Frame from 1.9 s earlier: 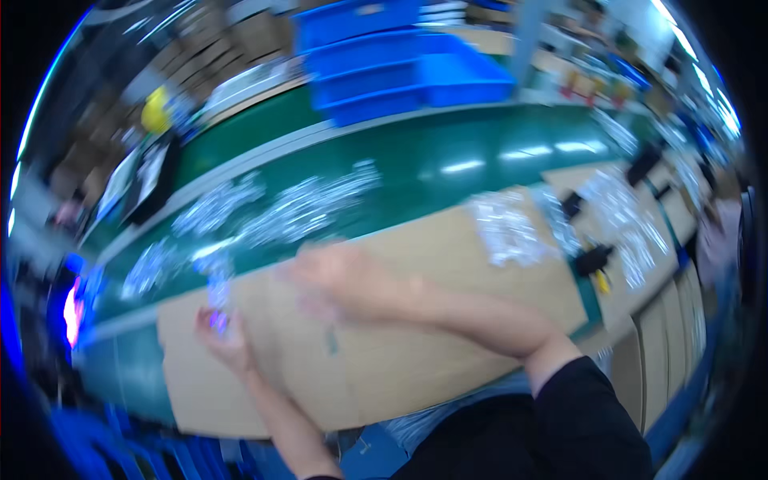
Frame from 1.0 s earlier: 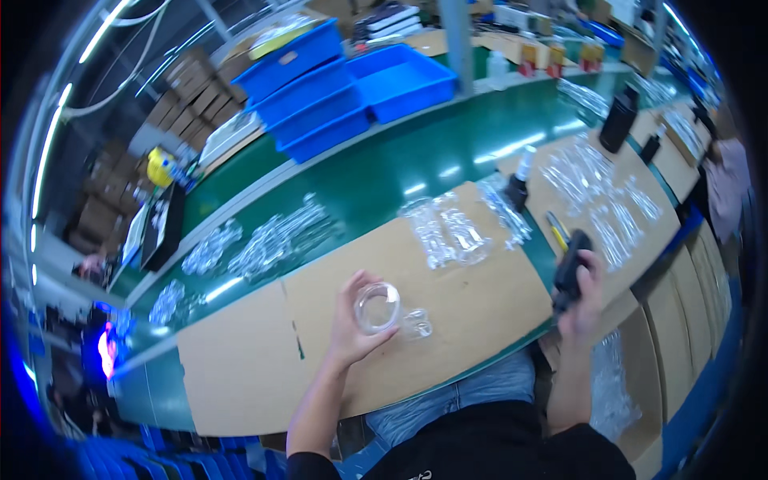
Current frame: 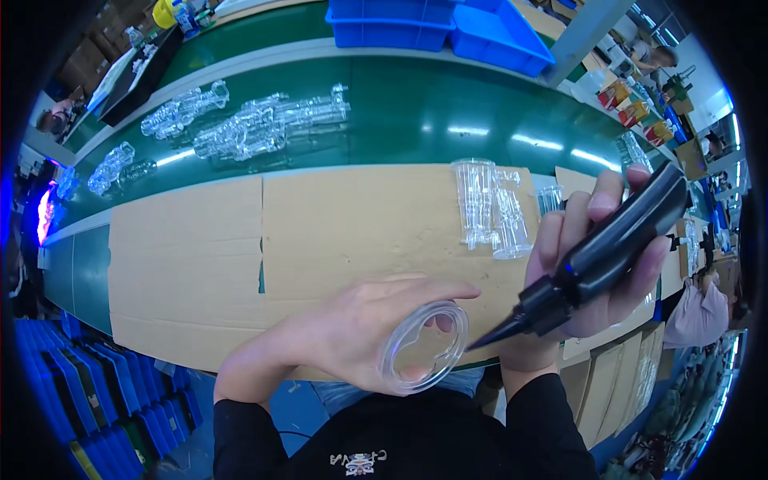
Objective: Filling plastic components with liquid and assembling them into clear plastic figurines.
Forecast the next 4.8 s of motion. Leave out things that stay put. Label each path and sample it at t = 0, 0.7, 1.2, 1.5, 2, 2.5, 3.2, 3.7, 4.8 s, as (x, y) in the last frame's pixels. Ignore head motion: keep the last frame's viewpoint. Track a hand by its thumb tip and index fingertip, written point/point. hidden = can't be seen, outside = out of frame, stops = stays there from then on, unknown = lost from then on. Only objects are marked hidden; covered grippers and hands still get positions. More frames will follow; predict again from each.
clear plastic figurine legs with round rim: (418, 336) (426, 350) (430, 348) (433, 347) (434, 343) (435, 338) (434, 329) (436, 324) (453, 308)
black glue bottle with pointed nozzle: (604, 254) (567, 260) (561, 260) (568, 266) (570, 267) (575, 261) (592, 254) (600, 255) (586, 232)
left hand: (428, 371)/(466, 294) (428, 383)/(474, 323) (436, 383)/(478, 321) (444, 381)/(483, 317) (448, 377)/(486, 314) (451, 362)/(487, 306) (455, 351)/(476, 305) (461, 348)/(478, 301) (467, 332)/(484, 291)
right hand: (661, 246)/(626, 154) (646, 250)/(607, 148) (638, 257)/(601, 152) (644, 266)/(611, 160) (645, 283)/(624, 166) (643, 284)/(635, 171) (651, 268)/(640, 169) (657, 259)/(645, 173) (644, 242)/(625, 156)

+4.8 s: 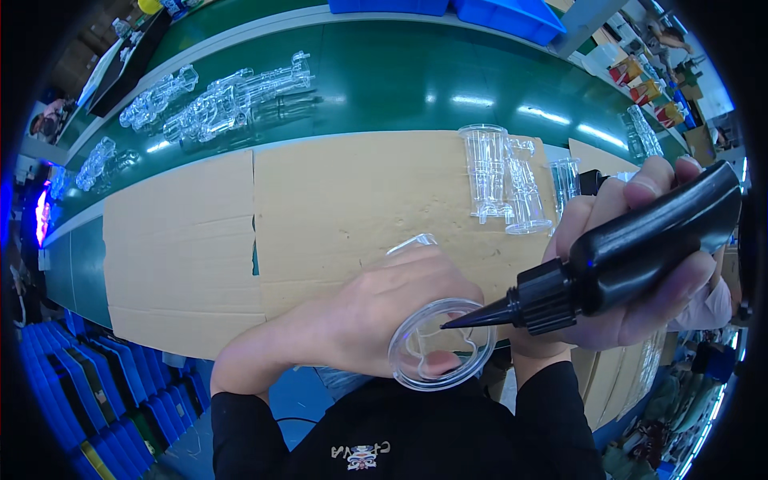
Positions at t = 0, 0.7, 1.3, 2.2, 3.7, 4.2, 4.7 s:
clear plastic figurine legs with round rim: (433, 322) (437, 318) (441, 315) (444, 307) (454, 291) stops
black glue bottle with pointed nozzle: (632, 250) (615, 247) (628, 252) (644, 268) (614, 229) (618, 229) (629, 234)
left hand: (451, 351)/(474, 303) (454, 341)/(477, 296) (462, 338)/(480, 298) (468, 333)/(484, 295) (475, 304)/(495, 270) (479, 300)/(499, 269) (481, 299)/(496, 266)
right hand: (702, 270)/(677, 132) (683, 297)/(674, 140) (694, 279)/(685, 152) (704, 300)/(705, 180) (676, 251)/(658, 139) (671, 246)/(669, 147) (680, 266)/(678, 163)

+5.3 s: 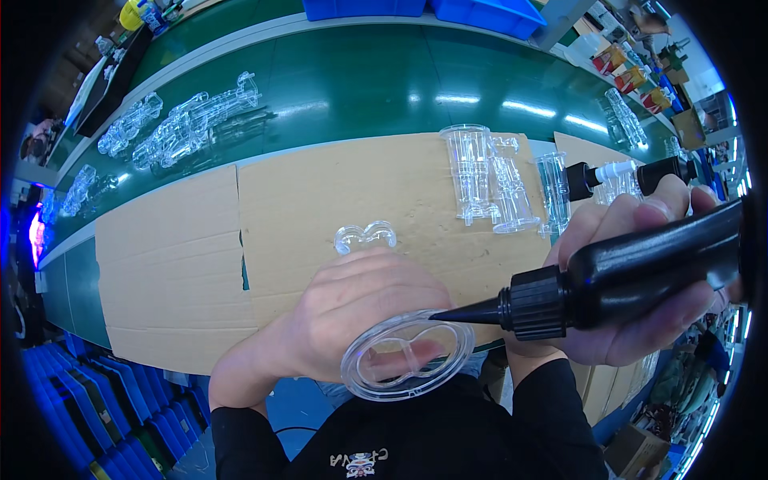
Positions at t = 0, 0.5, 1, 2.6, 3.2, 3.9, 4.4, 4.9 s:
clear plastic figurine legs with round rim: (409, 323) (417, 317) (409, 311) (417, 305) (431, 299) (439, 286) stops
black glue bottle with pointed nozzle: (631, 272) (658, 267) (613, 253) (623, 243) (644, 249) (614, 226) (619, 228) (632, 232)
right hand: (694, 322)/(698, 169) (700, 324)/(705, 179) (683, 295)/(675, 155) (688, 269)/(676, 133) (698, 273)/(691, 166) (673, 271)/(669, 144) (673, 275)/(678, 158) (680, 288)/(690, 180)

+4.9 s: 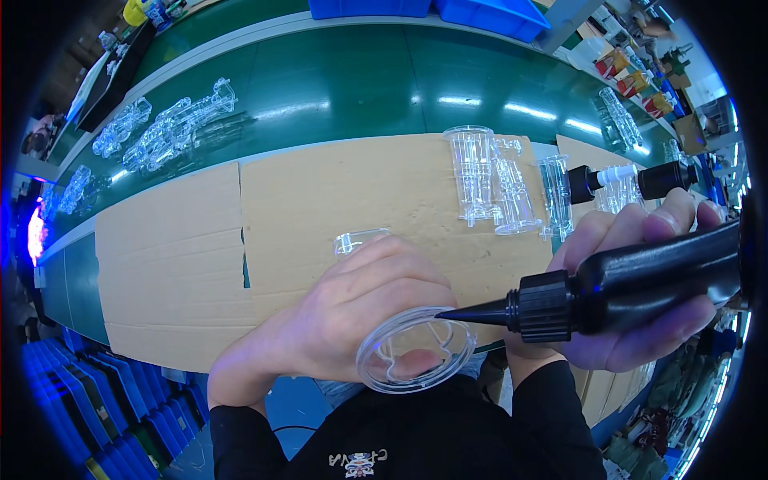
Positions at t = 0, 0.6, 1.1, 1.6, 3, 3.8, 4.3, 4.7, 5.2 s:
clear plastic figurine legs with round rim: (403, 323) (412, 321) (424, 309) (428, 307) (438, 315) (433, 325) (418, 258) (378, 243) (373, 237)
black glue bottle with pointed nozzle: (634, 282) (661, 295) (624, 267) (621, 263) (668, 291) hidden (615, 269) (610, 235) (622, 242)
left hand: (431, 350)/(451, 307) (437, 352)/(453, 304) (452, 335)/(461, 292) (458, 332)/(464, 293) (471, 342)/(476, 303) (463, 343)/(474, 292) (434, 291)/(429, 228) (400, 258)/(374, 205) (401, 251)/(368, 206)
right hand: (680, 357)/(715, 220) (705, 355)/(732, 216) (684, 317)/(694, 188) (675, 308)/(690, 190) (700, 286)/(702, 167) unknown

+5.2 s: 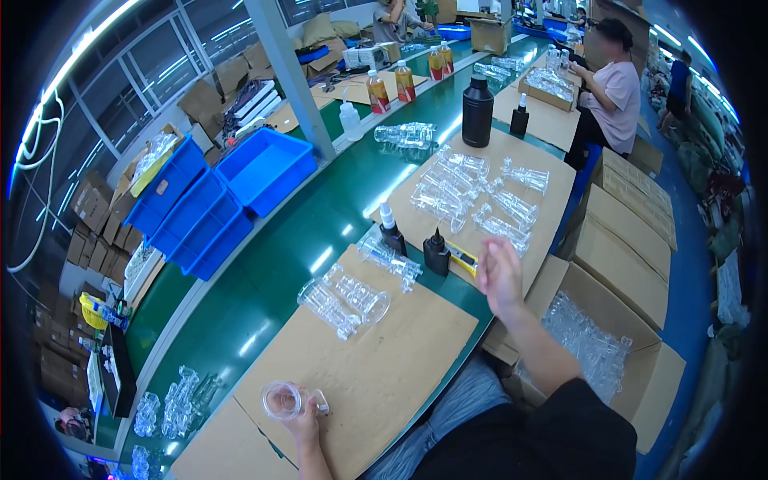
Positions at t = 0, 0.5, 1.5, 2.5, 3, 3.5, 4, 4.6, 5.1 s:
clear plastic figurine legs with round rim: (294, 401) (295, 425) (257, 478) (325, 457) (336, 443) (345, 429) (379, 436) (370, 436) (369, 437)
clear plastic figurine upper body with arms: (406, 134) (403, 144) (294, 374) (297, 358) (394, 337) (400, 362) (409, 378) (416, 377) (417, 380)
left hand: (312, 398)/(281, 388) (313, 418)/(285, 410) (260, 474)/(230, 468) (348, 454)/(301, 450) (366, 448)/(317, 428) (374, 437)/(325, 423) (390, 432)/(357, 415) (375, 430)/(348, 416) (372, 428)/(347, 415)
right hand: (491, 247)/(482, 236) (415, 139)/(412, 138) (323, 380)/(317, 361) (276, 348)/(268, 323) (407, 330)/(373, 255) (462, 346)/(392, 281) (476, 381)/(403, 299) (479, 382)/(409, 297) (480, 382)/(414, 304)

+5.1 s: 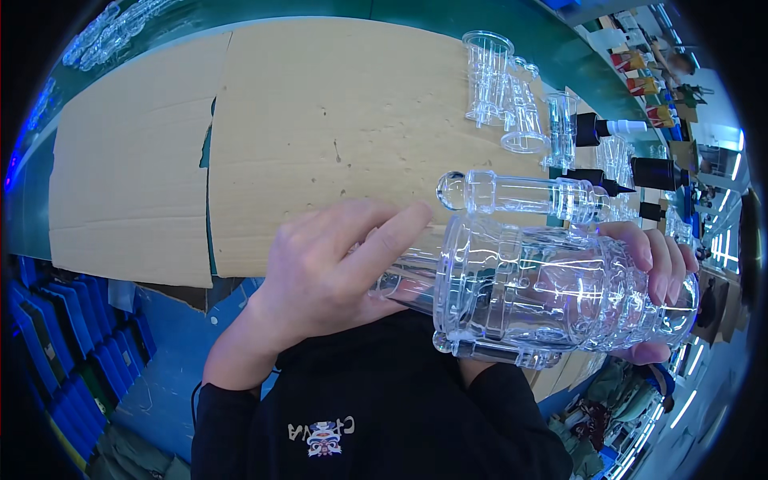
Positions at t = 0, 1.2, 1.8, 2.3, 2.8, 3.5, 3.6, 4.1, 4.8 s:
clear plastic figurine legs with round rim: (408, 274) (371, 317) (385, 333) (391, 335) (409, 367) (422, 382) (419, 383) (430, 340) (558, 345)
clear plastic figurine upper body with arms: (562, 286) (428, 128) (437, 126) (465, 144) (506, 137) (603, 137) (628, 139) (474, 114) (504, 104)
left hand: (418, 264)/(419, 213) (380, 336)/(411, 254) (385, 323)/(421, 258) (419, 327)/(424, 249) (424, 374)/(439, 282) (433, 397)/(452, 313) (430, 392)/(457, 341) (435, 347)/(442, 241) (569, 361)/(543, 239)
right hand: (651, 378)/(692, 274) outside outside (512, 0)/outside outside (630, 39)/outside (649, 47)/outside (544, 2)/outside (533, 32)/(506, 39)

